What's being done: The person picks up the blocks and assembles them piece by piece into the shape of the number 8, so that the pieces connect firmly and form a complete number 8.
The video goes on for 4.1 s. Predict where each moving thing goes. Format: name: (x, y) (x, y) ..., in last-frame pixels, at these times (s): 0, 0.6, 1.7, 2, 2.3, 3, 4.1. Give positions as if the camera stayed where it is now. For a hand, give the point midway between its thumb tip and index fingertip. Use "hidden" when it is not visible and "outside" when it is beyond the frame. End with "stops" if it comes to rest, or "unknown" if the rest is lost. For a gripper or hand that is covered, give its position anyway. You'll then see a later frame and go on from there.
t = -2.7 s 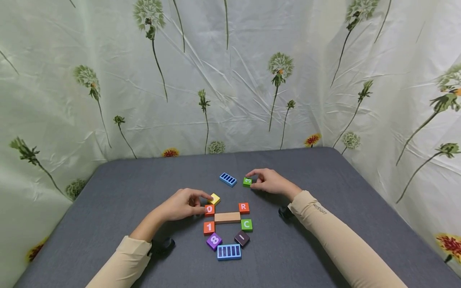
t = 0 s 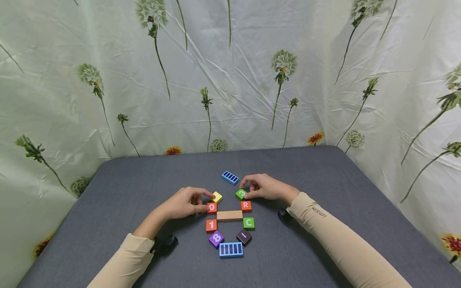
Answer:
right hand: (240, 194) (239, 196) (240, 197) (241, 196) (243, 192) (239, 181) (234, 183)

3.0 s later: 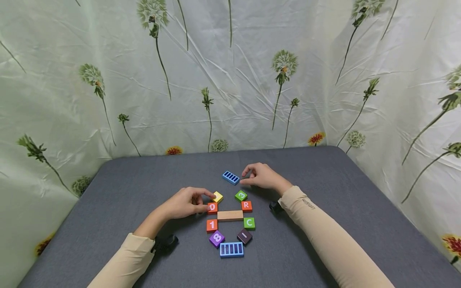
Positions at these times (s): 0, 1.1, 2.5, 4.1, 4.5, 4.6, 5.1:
blue ladder-patterned rectangular block: (231, 178) (230, 178) (230, 183) (228, 190) (229, 191) (229, 191) hidden
right hand: (239, 181) (234, 183) (233, 184) (231, 190) stops

